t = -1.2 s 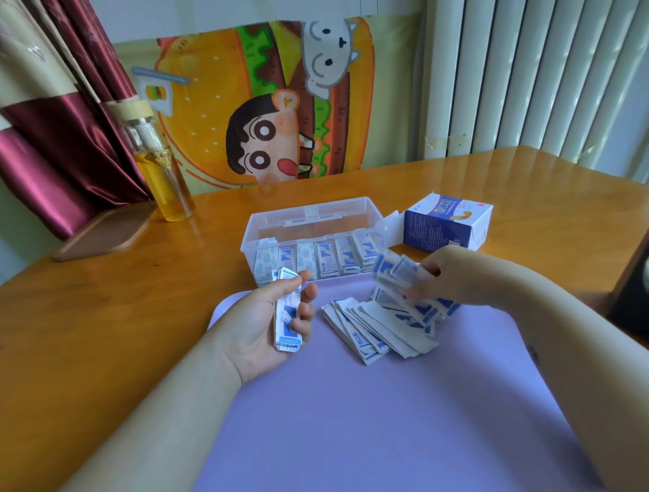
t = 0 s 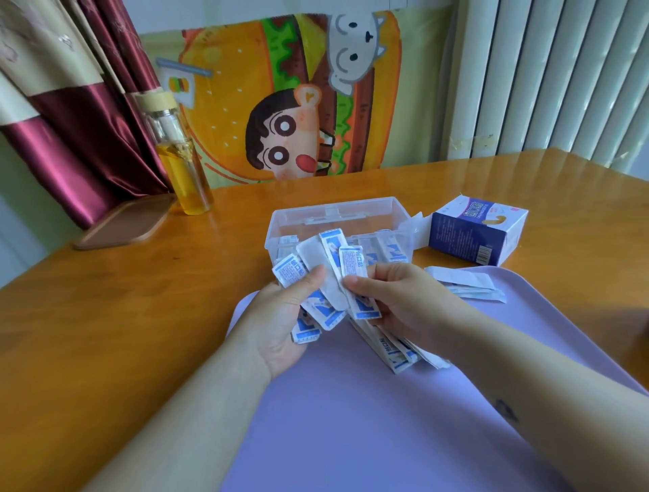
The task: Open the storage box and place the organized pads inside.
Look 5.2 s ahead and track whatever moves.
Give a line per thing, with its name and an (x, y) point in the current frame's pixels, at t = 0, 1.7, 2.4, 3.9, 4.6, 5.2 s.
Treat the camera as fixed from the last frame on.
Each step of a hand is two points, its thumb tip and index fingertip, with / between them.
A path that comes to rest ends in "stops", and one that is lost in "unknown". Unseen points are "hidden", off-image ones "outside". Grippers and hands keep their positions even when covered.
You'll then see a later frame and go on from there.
stack of blue-and-white bandages: (316, 294) (335, 321) (331, 324) (311, 217) (307, 254) (304, 261)
left hand: (327, 266)/(334, 256) (352, 300)/(358, 307) (350, 302)/(350, 310) (275, 204)/(295, 220) (283, 214)/(299, 233) (285, 215)/(300, 235)
right hand: (332, 278)/(339, 293) (323, 388)/(307, 248) (317, 363)/(299, 288) (321, 221)/(322, 220) (312, 245)/(323, 245) (297, 264)/(301, 255)

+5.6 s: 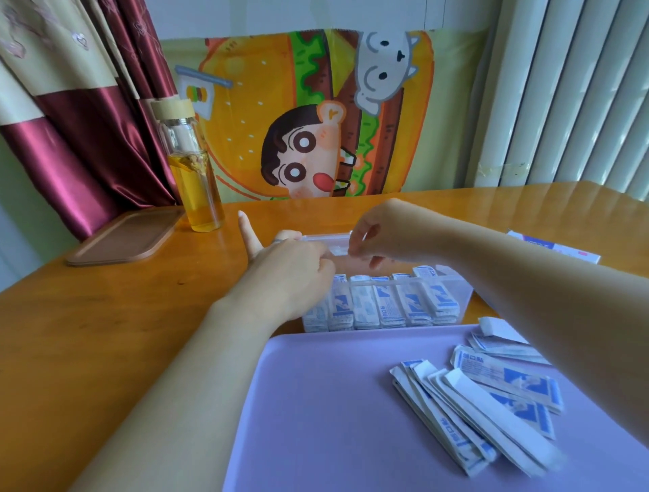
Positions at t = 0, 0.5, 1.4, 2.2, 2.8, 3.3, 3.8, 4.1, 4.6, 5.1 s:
stack of pale patterned bandages: (495, 419) (495, 419) (520, 384) (413, 373) (389, 369) (343, 374) (357, 398) (382, 397) (373, 374) (388, 373)
left hand: (318, 242)/(334, 261) (412, 332)/(429, 339) (429, 399)/(459, 398) (416, 350)/(429, 343) (394, 364)/(398, 339) (353, 363)/(358, 345) (354, 368)/(370, 353) (370, 371)/(391, 346) (357, 344)/(382, 333) (349, 326)/(372, 330)
right hand: (347, 250)/(350, 253) (465, 451)/(466, 387) (494, 357)/(487, 367) (442, 401)/(451, 375) (473, 384)/(487, 391) (467, 466)/(501, 457) (494, 433)/(504, 451) (414, 387)/(438, 395) (368, 350)/(385, 353) (380, 339)/(408, 358)

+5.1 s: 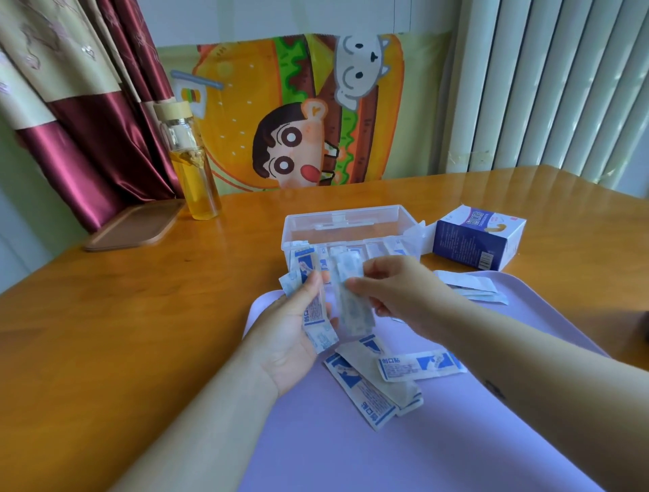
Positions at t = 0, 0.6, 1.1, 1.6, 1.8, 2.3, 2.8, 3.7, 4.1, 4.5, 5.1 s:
stack of pale patterned bandages: (347, 294) (334, 285) (323, 284) (309, 289) (315, 302) (319, 307) (300, 292) (322, 315) (310, 282) (319, 299) (320, 327)
bunch of blue-printed bandages: (372, 383) (372, 383) (372, 383) (372, 383) (372, 383) (372, 383) (372, 383) (372, 383) (372, 383) (401, 373) (422, 343)
left hand: (321, 269)/(338, 271) (304, 258)/(327, 252) (293, 246)/(314, 247) (299, 268)/(316, 254) (322, 278)/(338, 269) (326, 279)/(343, 280) (334, 280)/(334, 278) (342, 320)/(342, 325) (327, 291)/(329, 294) (340, 324)/(341, 316) (335, 362)/(323, 351)
right hand: (347, 281)/(365, 291) (334, 270)/(334, 276) (325, 273)/(325, 276) (320, 278)/(329, 296) (320, 280)/(319, 278) (334, 251)/(335, 262) (410, 387)/(393, 349) (346, 298)/(336, 287) (363, 285)/(359, 270) (372, 382)/(386, 334) (412, 348)/(408, 339)

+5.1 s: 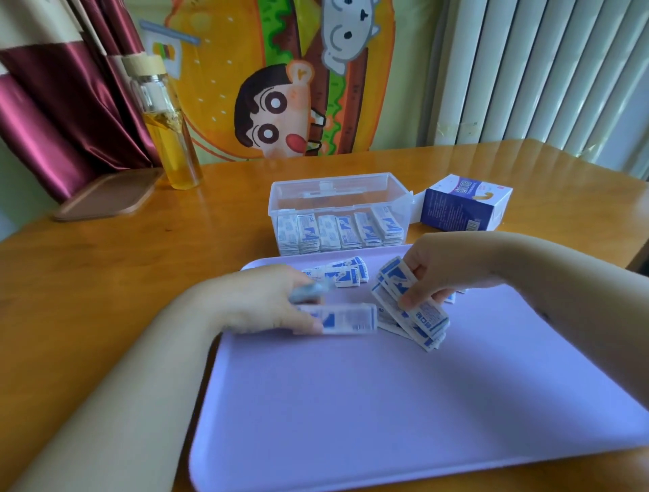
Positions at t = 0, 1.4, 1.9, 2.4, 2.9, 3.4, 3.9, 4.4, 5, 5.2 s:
stack of pale patterned bandages: (309, 291) (321, 264) (308, 273) (313, 275) (312, 253) (311, 268) (304, 274) (328, 175) (355, 179) (355, 194)
bunch of blue-printed bandages: (411, 304) (344, 286) (343, 287) (346, 289) (353, 254) (340, 282) (339, 282) (363, 158) (366, 212) (367, 223)
left hand: (325, 325)/(312, 315) (338, 297)/(337, 277) (336, 295)/(316, 292) (343, 296)/(327, 292) (337, 263)/(323, 273) (330, 276)/(318, 279) (327, 290)/(308, 287) (359, 179)/(343, 199) (355, 203)/(352, 203) (363, 217)/(354, 215)
right hand: (400, 310)/(396, 302) (347, 298)/(345, 285) (340, 299)/(352, 279) (336, 307)/(352, 288) (358, 243)/(360, 252) (355, 275)/(350, 275) (359, 282)/(354, 272) (362, 152)/(364, 149) (372, 188)/(368, 194) (365, 197)/(361, 205)

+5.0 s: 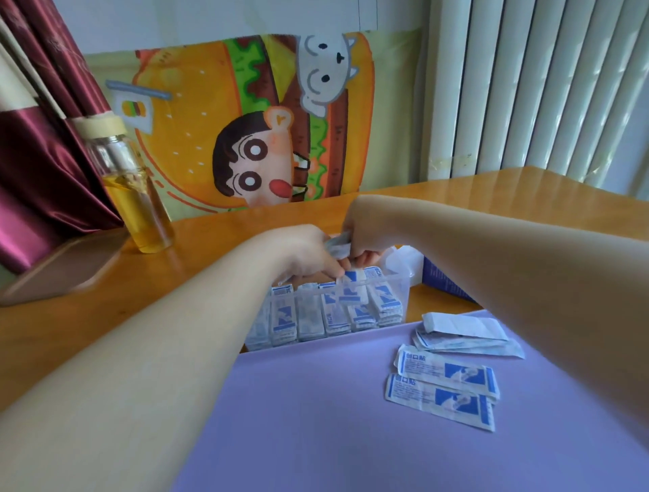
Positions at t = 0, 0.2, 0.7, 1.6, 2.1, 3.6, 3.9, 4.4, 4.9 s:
stack of pale patterned bandages: (338, 244) (340, 260) (340, 265) (318, 321) (312, 338) (308, 311) stops
bunch of blue-printed bandages: (353, 288) (357, 298) (360, 305) stops
left hand: (339, 274)/(336, 273) (351, 290)/(341, 284) (348, 302)/(332, 292) (344, 269)/(346, 278) (360, 315)/(373, 324) (278, 271)/(284, 291) (283, 265)/(287, 286) (350, 307)/(367, 316) (428, 402)/(398, 370)
right hand: (359, 253)/(354, 262) (352, 262)/(348, 272) (342, 267)/(341, 250) (316, 422)/(300, 196) (307, 423)/(279, 230) (300, 283)/(300, 270) (305, 277)/(307, 266) (426, 348)/(425, 345) (440, 394)/(439, 374)

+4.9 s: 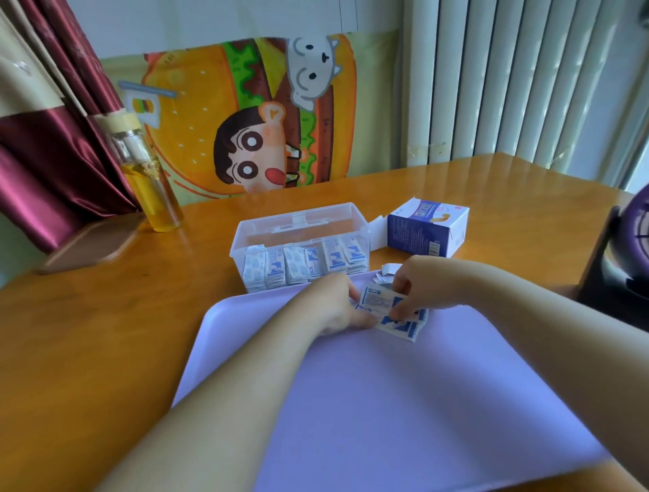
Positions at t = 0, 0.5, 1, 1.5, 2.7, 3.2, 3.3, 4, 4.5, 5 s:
small bunch of blue-and-white bandages: (390, 309) (392, 323) (284, 321) (285, 285) (278, 298) (279, 303) (273, 298) (273, 303) (286, 302) (271, 311)
small pile of white-backed bandages: (388, 273) (388, 273) (388, 273) (388, 273) (403, 301) (410, 290) (410, 290) (395, 303) (404, 319) (404, 319)
left hand: (378, 319)/(360, 302) (387, 325)/(388, 296) (300, 325)/(301, 325) (296, 254)/(317, 252) (290, 274)/(310, 269) (281, 251)/(308, 268) (270, 246)/(306, 265) (288, 274)/(307, 271) (308, 265)/(322, 257) (284, 277)/(287, 278)
right hand: (386, 312)/(389, 303) (387, 258)/(381, 265) (353, 293)/(364, 294) (284, 271)/(292, 266) (390, 310)/(398, 300) (291, 293)/(259, 296) (291, 295)/(258, 287) (394, 310)/(402, 301) (286, 293)/(317, 322) (346, 307)/(352, 303)

